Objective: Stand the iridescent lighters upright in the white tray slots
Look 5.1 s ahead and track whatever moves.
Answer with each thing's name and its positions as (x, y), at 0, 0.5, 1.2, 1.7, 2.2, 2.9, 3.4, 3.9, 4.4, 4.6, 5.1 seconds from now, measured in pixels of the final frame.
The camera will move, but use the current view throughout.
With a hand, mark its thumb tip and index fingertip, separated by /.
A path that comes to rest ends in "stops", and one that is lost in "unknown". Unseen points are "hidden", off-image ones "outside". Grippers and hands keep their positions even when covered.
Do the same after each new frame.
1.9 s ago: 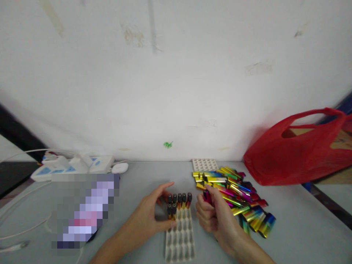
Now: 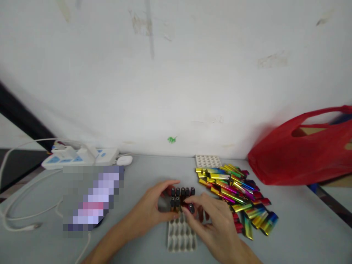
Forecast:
magenta iridescent lighter: (189, 208) (187, 206) (186, 201) (183, 206) stops
gold iridescent lighter: hidden hidden hidden hidden (211, 201) (215, 188) (219, 177) (210, 160) (198, 135) (179, 117) (204, 156)
left hand: (180, 216)/(180, 184) (181, 215)/(180, 184) (180, 216)/(180, 186) (179, 216)/(181, 186) (180, 217)/(181, 186) (178, 216)/(180, 185) (160, 188)/(170, 174) unknown
right hand: (186, 209)/(185, 205) (183, 213)/(184, 202) (188, 208)/(183, 192) (188, 211)/(179, 202) (209, 197)/(205, 194) (204, 199)/(199, 197) (219, 183)/(220, 179) unknown

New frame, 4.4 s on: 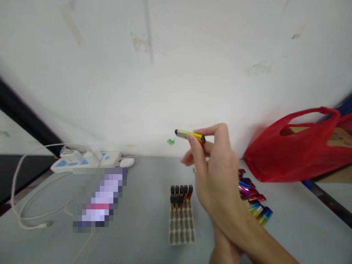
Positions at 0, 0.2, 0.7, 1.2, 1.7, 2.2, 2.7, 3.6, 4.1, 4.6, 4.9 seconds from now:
gold iridescent lighter: (190, 136) (173, 121) (199, 155) (197, 169) (203, 178) (211, 177) (210, 181) (211, 182) (208, 184) stops
left hand: (223, 214)/(236, 197) (234, 215)/(251, 208) (217, 204)/(240, 204) (147, 165)/(156, 167) (153, 172)/(168, 174) (163, 175)/(171, 175) (177, 214)/(176, 178) (174, 212)/(176, 179) stops
right hand: (192, 136)/(196, 136) (170, 119)/(173, 116) (197, 156)/(202, 159) (203, 170)/(195, 166) (204, 174)/(206, 186) (213, 165)/(214, 187) (209, 169)/(212, 192) (207, 171)/(213, 193) (203, 175)/(211, 194) (203, 176)/(210, 195) (204, 178)/(211, 195)

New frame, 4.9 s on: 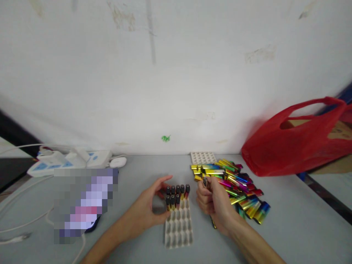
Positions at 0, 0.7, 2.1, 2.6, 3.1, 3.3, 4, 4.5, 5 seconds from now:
gold iridescent lighter: (206, 183) (206, 185) (189, 199) (186, 206) (183, 201) stops
gold iridescent lighter: hidden hidden hidden hidden hidden (202, 179) (203, 180) (199, 179) (205, 167)
right hand: (201, 177)/(209, 195) (200, 175)/(207, 195) (193, 203)/(187, 197) (191, 212)/(183, 203) (193, 200)/(185, 192) (205, 179)/(202, 176) (208, 178)/(207, 177) (202, 172)/(208, 173) (206, 171)/(200, 168)

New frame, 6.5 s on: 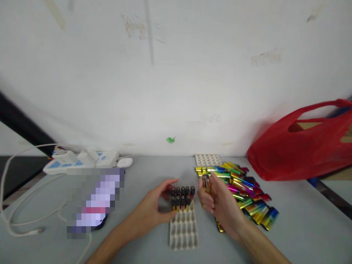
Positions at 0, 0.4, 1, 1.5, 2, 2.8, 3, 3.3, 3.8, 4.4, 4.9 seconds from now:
gold iridescent lighter: (206, 183) (210, 188) (209, 190) (207, 189) (211, 188) (208, 191) (206, 187) (206, 194) (198, 196) (194, 197) (192, 196)
left hand: (177, 215)/(178, 183) (178, 214)/(180, 183) (177, 215)/(180, 184) (179, 213)/(180, 184) (178, 214)/(181, 185) (178, 214)/(180, 185) (178, 214)/(181, 186) (176, 213)/(179, 184) (175, 208)/(177, 182) stops
right hand: (207, 173)/(200, 189) (203, 180)/(213, 198) (204, 182)/(213, 201) (203, 179)/(210, 201) (206, 179)/(213, 198) (208, 173)/(200, 187) (202, 177)/(196, 182) (204, 180)/(203, 189) (195, 191)/(195, 196) (189, 197)/(194, 196) (208, 178)/(206, 174)

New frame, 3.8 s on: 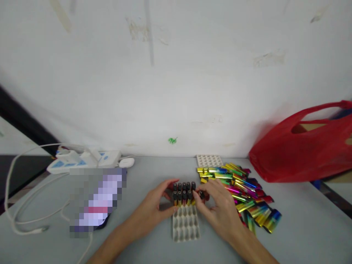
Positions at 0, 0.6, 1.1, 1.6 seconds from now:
right hand: (197, 191)/(196, 195) (191, 196)/(195, 195) (210, 177)/(208, 173) (216, 176)/(208, 170)

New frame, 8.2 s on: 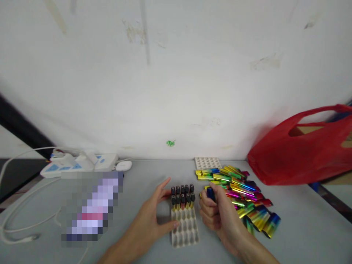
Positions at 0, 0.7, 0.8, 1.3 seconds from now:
right hand: (207, 184)/(213, 206) (206, 182)/(210, 206) (205, 184)/(210, 206) (211, 179)/(205, 199)

